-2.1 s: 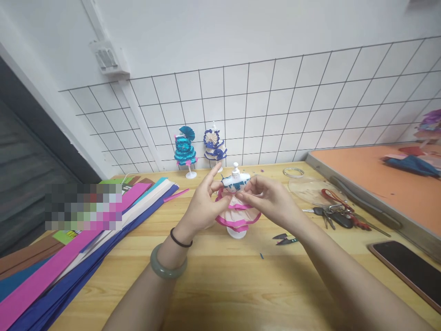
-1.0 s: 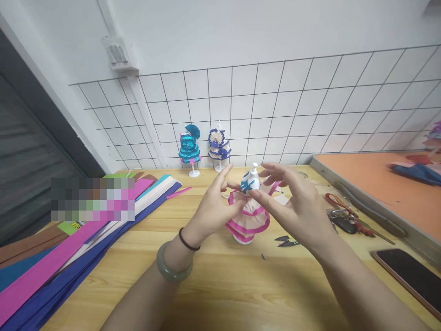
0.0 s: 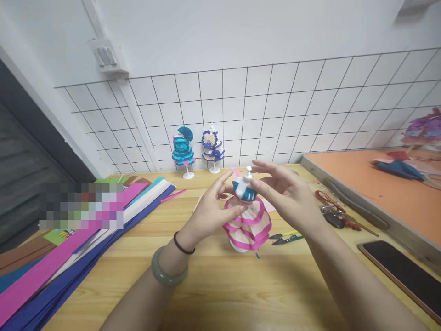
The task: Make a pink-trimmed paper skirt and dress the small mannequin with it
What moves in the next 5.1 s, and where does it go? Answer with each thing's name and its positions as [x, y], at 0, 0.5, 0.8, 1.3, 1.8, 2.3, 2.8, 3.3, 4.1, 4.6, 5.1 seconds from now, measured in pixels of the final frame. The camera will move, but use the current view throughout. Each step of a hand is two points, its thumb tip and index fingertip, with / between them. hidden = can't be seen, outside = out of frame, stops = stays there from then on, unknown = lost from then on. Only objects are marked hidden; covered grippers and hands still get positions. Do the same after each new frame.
small mannequin with pink-trimmed paper skirt: [247, 213] [235, 205] [237, 207] [238, 208] [237, 208] [226, 206] [226, 203] [218, 199] [217, 210] [219, 207] [221, 210]
yellow and black thread snips: [285, 239] [285, 239] [285, 239] [285, 239] [285, 239] [285, 239] [285, 239] [285, 239] [279, 238] [258, 251] [248, 240]
left hand: [247, 207]/[232, 170] [235, 195]/[219, 162] [236, 201]/[212, 158] [235, 202]/[208, 155] [231, 195]/[209, 157] [232, 195]/[210, 160] [225, 193]/[207, 159] [216, 185]/[195, 156] [218, 188]/[198, 169] [217, 187]/[197, 167] [223, 191]/[203, 167]
right hand: [254, 181]/[252, 164] [250, 188]/[250, 190] [247, 190]/[243, 191] [246, 197]/[238, 196] [244, 194]/[238, 194] [239, 199]/[228, 199] [239, 197]/[237, 196] [263, 175]/[259, 175] [291, 246]/[289, 252] [259, 243]/[253, 247] [250, 225]/[248, 247]

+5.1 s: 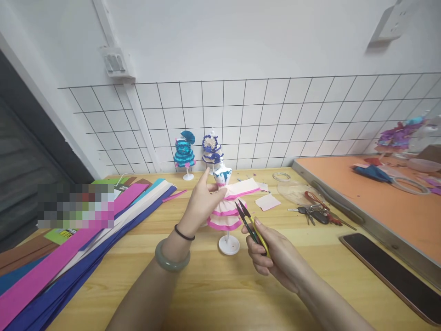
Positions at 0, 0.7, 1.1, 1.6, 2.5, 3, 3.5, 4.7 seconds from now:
small mannequin with pink-trimmed paper skirt: [225, 207] [232, 209] [232, 209] [233, 209] stops
yellow and black thread snips: [252, 227] [252, 223] [255, 222] [254, 221] [253, 217] [253, 219] [251, 217] [256, 218]
pink-edged cream paper offcut: [247, 187] [252, 191] [255, 189] [255, 189] [258, 188] [248, 193] [248, 194] [250, 197]
left hand: [227, 190]/[207, 168] [233, 193]/[214, 168] [233, 195]/[215, 168] [234, 196]/[217, 168] [237, 197]/[219, 169] [236, 197]/[220, 169] [237, 197]/[220, 170] [240, 200]/[227, 171]

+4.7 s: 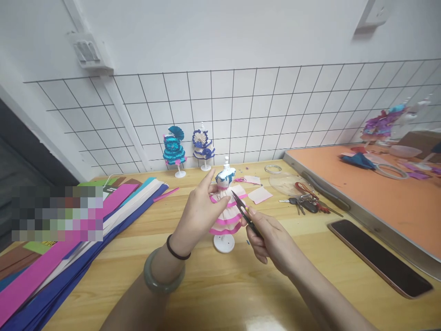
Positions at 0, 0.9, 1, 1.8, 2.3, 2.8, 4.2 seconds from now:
yellow and black thread snips: [245, 214] [250, 214] [250, 214] [265, 223] [288, 232] stops
pink-edged cream paper offcut: [240, 192] [242, 188] [242, 187] hidden hidden hidden [274, 234]
left hand: [229, 197]/[215, 167] [232, 200]/[225, 171] [232, 200]/[224, 171] [222, 192]/[215, 170] [224, 190]/[215, 168] [228, 194]/[222, 169] [231, 202]/[215, 168]
right hand: [247, 207]/[248, 230] [250, 205]/[252, 227] [250, 205]/[252, 228] [269, 228]/[270, 238] [256, 216]/[254, 205] [240, 196]/[237, 198] [228, 193]/[233, 165]

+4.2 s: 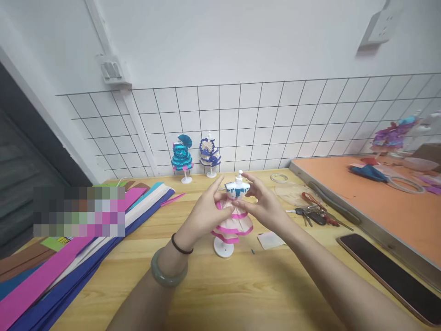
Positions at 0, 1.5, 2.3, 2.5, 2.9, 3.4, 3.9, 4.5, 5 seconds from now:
small mannequin with pink-trimmed paper skirt: [232, 214] [250, 214] [259, 218] [257, 221] [255, 219] [252, 219] [252, 212] [249, 211] [231, 238]
left hand: [237, 209]/[222, 176] [238, 209]/[243, 212] [239, 213]/[251, 214] [241, 210]/[248, 211] [237, 210]/[248, 212] [236, 207]/[241, 210] [237, 211]/[252, 207] [228, 198]/[236, 191] [223, 191]/[237, 188]
right hand: [234, 201]/[239, 173] [256, 197]/[256, 184] [269, 197]/[265, 181] [267, 201]/[262, 181] [265, 199]/[259, 178] [263, 198]/[259, 181] [260, 192]/[258, 178] [255, 190]/[257, 167] [237, 219]/[224, 183]

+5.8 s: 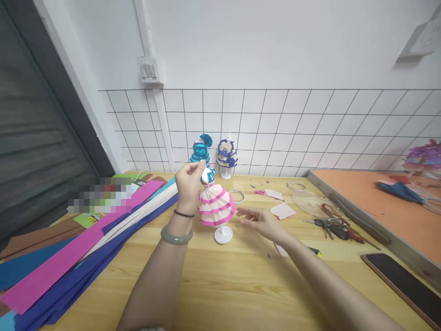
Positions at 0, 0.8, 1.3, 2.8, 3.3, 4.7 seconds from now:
small mannequin with pink-trimmed paper skirt: [216, 201] [228, 198] [237, 199] [255, 187] stops
left hand: [206, 161]/[206, 166] [213, 164]/[212, 159] [234, 179]/[234, 173] [241, 193]/[240, 188] [240, 193]/[242, 190] [241, 195]/[241, 193]
right hand: [239, 220]/[234, 211] [229, 231]/[233, 241] [236, 234]/[240, 246] [244, 217]/[243, 223] [241, 219]/[242, 227] [244, 217]/[243, 223]

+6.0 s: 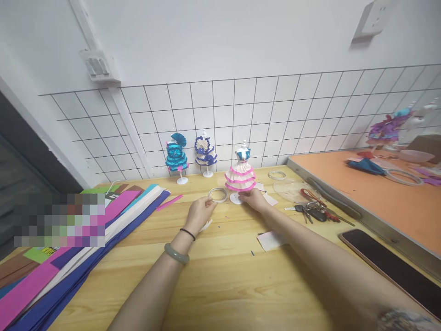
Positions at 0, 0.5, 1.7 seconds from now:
left hand: [215, 204]/[216, 202] [247, 217]/[249, 208] unknown
right hand: [239, 193]/[238, 191] [248, 202]/[241, 205] unknown

